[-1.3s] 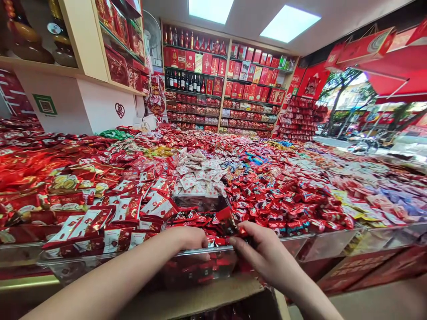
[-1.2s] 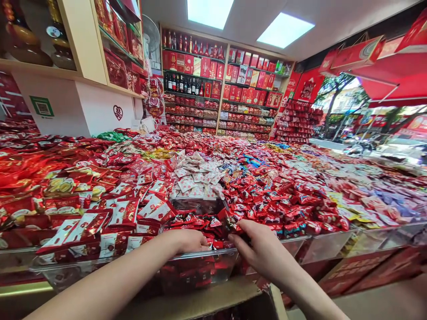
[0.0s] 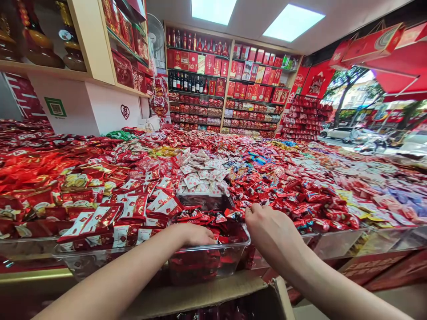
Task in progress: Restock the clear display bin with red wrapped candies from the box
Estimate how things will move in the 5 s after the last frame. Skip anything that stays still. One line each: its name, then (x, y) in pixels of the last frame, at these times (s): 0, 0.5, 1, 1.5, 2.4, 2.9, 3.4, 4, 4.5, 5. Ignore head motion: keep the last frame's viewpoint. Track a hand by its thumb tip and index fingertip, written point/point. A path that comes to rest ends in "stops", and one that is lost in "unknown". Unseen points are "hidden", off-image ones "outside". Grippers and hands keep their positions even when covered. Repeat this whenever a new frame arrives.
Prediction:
left hand: (223, 241)/(214, 247) (215, 245)/(211, 245) (219, 213)/(215, 230) (214, 219)/(205, 231) (223, 251)/(220, 248) (223, 259)/(219, 257) (225, 257)/(221, 256) (224, 263)/(217, 264) (224, 267)/(219, 268) (222, 266)/(218, 267)
right hand: (258, 219)/(251, 222) (246, 216)/(239, 215) (243, 223)/(234, 210) (248, 216)/(236, 206) (232, 239)/(230, 238) unknown

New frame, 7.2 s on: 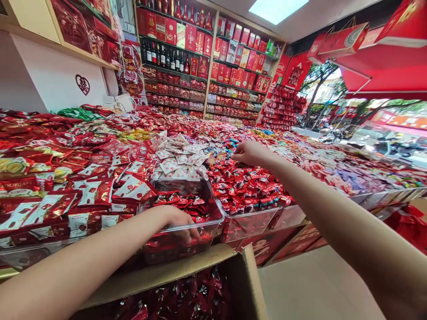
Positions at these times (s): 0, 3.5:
right hand: (235, 162)/(236, 162) (197, 238)/(203, 229)

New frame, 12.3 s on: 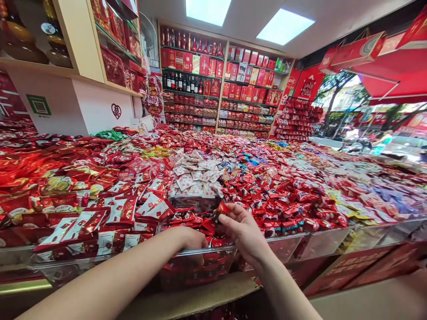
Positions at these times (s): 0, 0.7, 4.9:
red wrapped candy: (223, 209) (223, 219) hidden
right hand: (220, 216)/(223, 208) (217, 225)/(224, 221) unknown

